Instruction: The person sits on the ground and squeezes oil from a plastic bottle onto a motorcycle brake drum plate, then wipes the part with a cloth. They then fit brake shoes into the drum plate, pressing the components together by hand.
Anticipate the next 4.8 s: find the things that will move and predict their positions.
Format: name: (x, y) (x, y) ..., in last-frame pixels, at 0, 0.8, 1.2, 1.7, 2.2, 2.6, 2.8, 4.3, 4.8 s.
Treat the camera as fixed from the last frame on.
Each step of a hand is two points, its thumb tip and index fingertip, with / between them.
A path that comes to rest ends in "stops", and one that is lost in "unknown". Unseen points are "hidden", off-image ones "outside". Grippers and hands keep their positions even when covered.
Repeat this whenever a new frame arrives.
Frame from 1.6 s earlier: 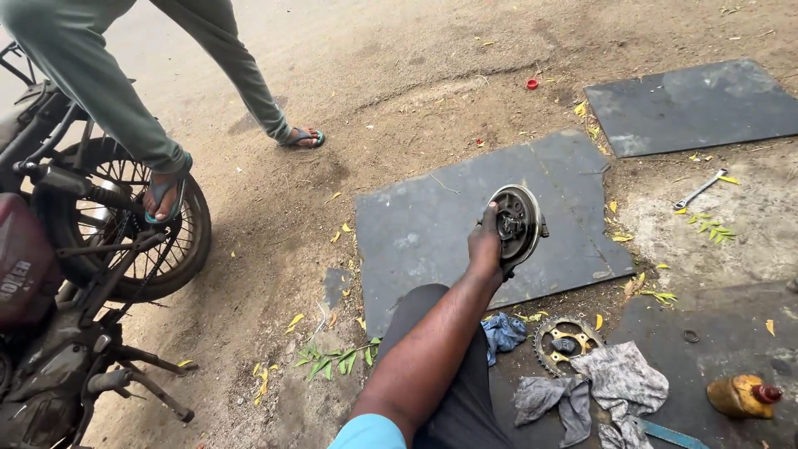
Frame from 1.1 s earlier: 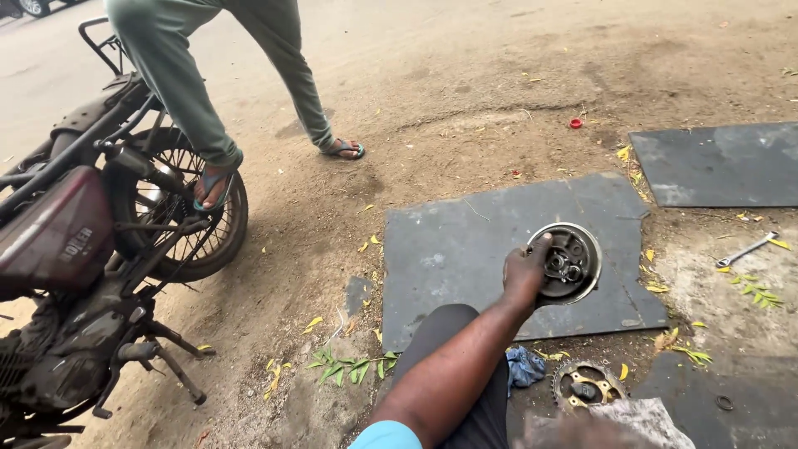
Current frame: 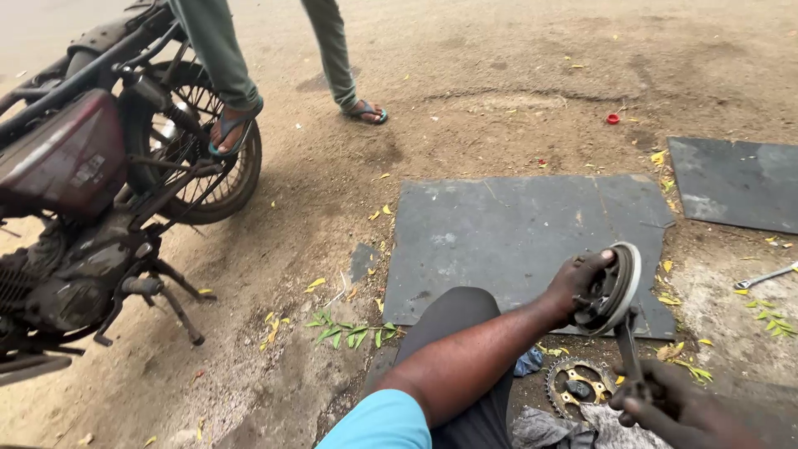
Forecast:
round metal brake drum plate: (610, 289) (626, 313) (625, 311) (618, 316) (612, 325) (613, 321) (617, 343) (611, 323) (611, 328)
left hand: (607, 253)/(614, 268) (632, 280)/(637, 311) (630, 278)/(640, 311) (629, 286)/(632, 316) (626, 283)/(630, 315) (628, 280)/(629, 315) (638, 296)/(631, 327) (625, 284)/(623, 317) (624, 286)/(624, 318)
right hand: (636, 387)/(627, 367) (627, 387)/(645, 376) (618, 376)/(635, 363) (595, 380)/(607, 392) (597, 391)/(614, 397) (596, 387)/(616, 407) (612, 378)/(634, 363) (591, 390)/(604, 381) (601, 410)/(603, 392)

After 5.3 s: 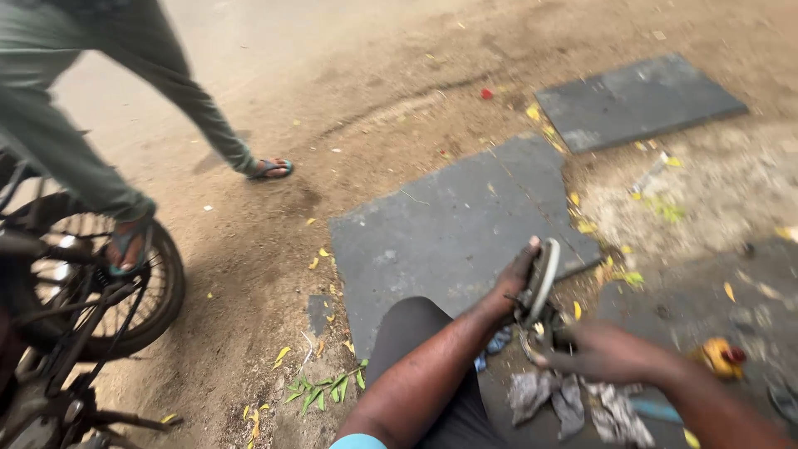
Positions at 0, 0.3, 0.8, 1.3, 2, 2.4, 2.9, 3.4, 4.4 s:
round metal brake drum plate: (539, 282) (528, 280) (525, 282) (538, 280) (539, 256) (542, 253) (531, 236) (530, 230) (542, 239)
grey wiping cloth: (546, 399) (546, 399) (546, 399) (546, 399) (546, 399) (543, 396) (568, 333) (550, 259) (542, 275)
left hand: (538, 243)/(555, 269) (520, 238)/(538, 261) (509, 239)/(526, 269) (522, 248)/(542, 277) (520, 229)/(518, 245) (542, 231)/(510, 241) (534, 220)/(500, 232) (533, 216)/(501, 227) (545, 225)/(513, 237)
right hand: (551, 355)/(560, 339) (544, 354)/(571, 345) (542, 354)/(565, 354) (567, 314)/(576, 307) (595, 367)/(594, 348) (563, 405)/(559, 397) (582, 315)/(575, 308) (556, 269)/(557, 243) (564, 272)/(571, 255)

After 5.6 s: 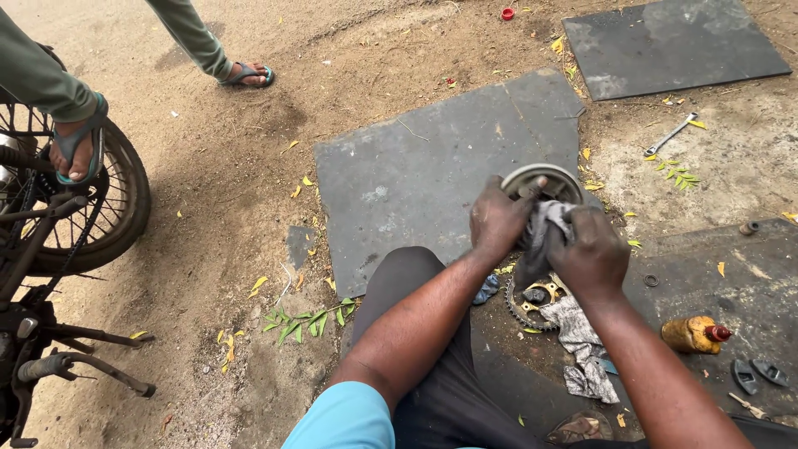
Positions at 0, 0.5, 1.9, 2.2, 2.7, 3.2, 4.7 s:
round metal brake drum plate: (542, 195) (551, 197) (547, 192) (558, 199) (544, 174) (553, 180) (555, 194)
grey wiping cloth: (545, 233) (552, 231) (564, 219) (681, 201) (563, 200) (569, 210) (564, 224)
left hand: (545, 186)/(510, 196) (551, 183)/(517, 194) (546, 178)/(513, 193) (563, 185)/(523, 189) (542, 167)/(510, 176) (558, 170)/(521, 188) (560, 191)/(543, 202)
right hand: (556, 223)/(570, 217) (561, 226)/(568, 213) (564, 237)/(562, 225) (730, 205)/(723, 199) (552, 244)/(545, 216) (565, 234)/(565, 222) (542, 240)/(549, 224)

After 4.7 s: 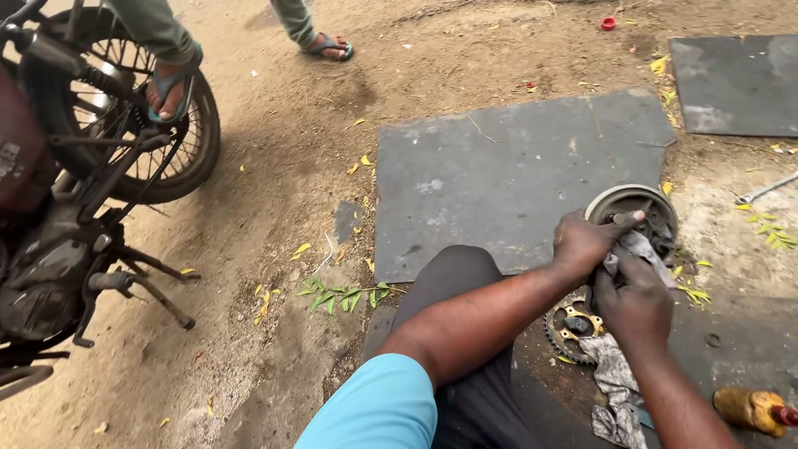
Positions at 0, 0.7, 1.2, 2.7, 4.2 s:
round metal brake drum plate: (632, 222) (585, 196) (621, 220) (663, 348) (592, 268)
grey wiping cloth: (638, 254) (647, 253) (699, 247) hidden (603, 380)
left hand: (640, 219)/(615, 228) (586, 204)/(556, 203) (595, 196)/(595, 190) (625, 246)/(601, 234) (607, 254)/(620, 269)
right hand: (607, 266)/(619, 251) (638, 280)/(646, 271) (704, 245)/(674, 221) (629, 357)/(651, 340) (601, 334)/(622, 314)

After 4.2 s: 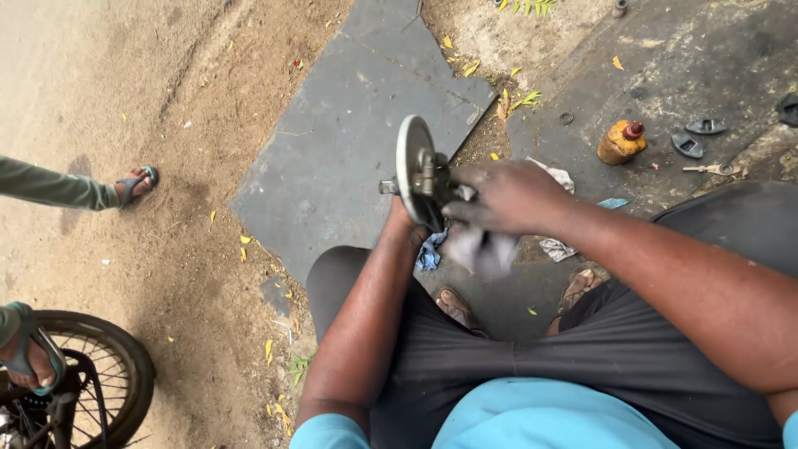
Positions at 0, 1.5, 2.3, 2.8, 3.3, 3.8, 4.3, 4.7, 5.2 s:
round metal brake drum plate: (420, 173) (438, 190) (446, 160) (452, 146) (431, 151) (423, 140) (438, 148) (429, 147) (427, 155)
grey wiping cloth: (481, 246) (417, 158) (470, 205) (504, 152) (446, 162) (530, 113) (520, 189) (499, 211) (494, 224)
left hand: (418, 156)/(438, 156) (427, 155)/(418, 149) (437, 138)/(425, 158) (440, 132)/(419, 152) (427, 141)/(404, 156) (401, 129)/(402, 143) (407, 128)/(431, 140) (401, 125)/(436, 132) (404, 129)/(438, 141)
right hand: (449, 220)/(458, 188) (473, 166)/(466, 152) (471, 184)/(460, 165) (506, 146)/(496, 129) (469, 181)/(449, 147) (530, 82)/(527, 82) (488, 178)/(476, 177) (478, 203)/(471, 195) (470, 222)/(472, 215)

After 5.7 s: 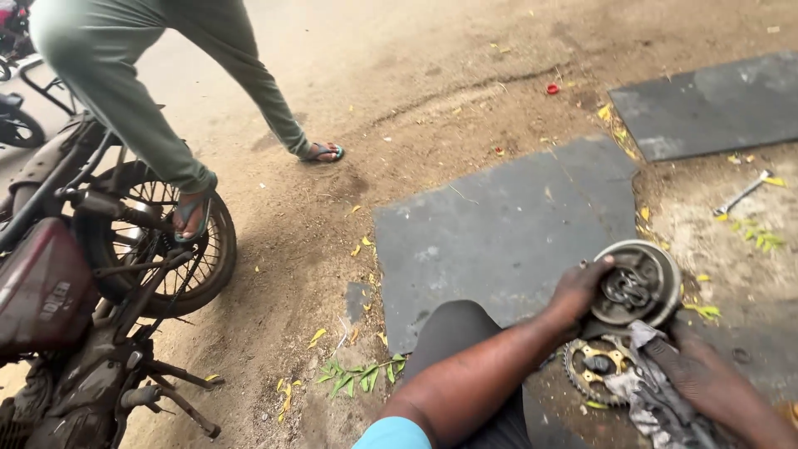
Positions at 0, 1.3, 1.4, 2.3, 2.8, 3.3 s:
round metal brake drum plate: (633, 284) (634, 386) (633, 387) (648, 325) (626, 308) (630, 319)
grey wiping cloth: (655, 387) (673, 380) (675, 376) (722, 330) (687, 319) (682, 325)
left hand: (608, 260)/(619, 273) (667, 415)/(656, 383) (672, 403)/(652, 375) (642, 282)/(631, 307) (598, 258)/(618, 275) (602, 266)/(613, 282)
right hand: (640, 336)/(641, 319) (675, 406)/(674, 371) (673, 394)/(674, 362) (712, 323)/(724, 298) (678, 319)/(699, 272) (669, 329)/(697, 284)

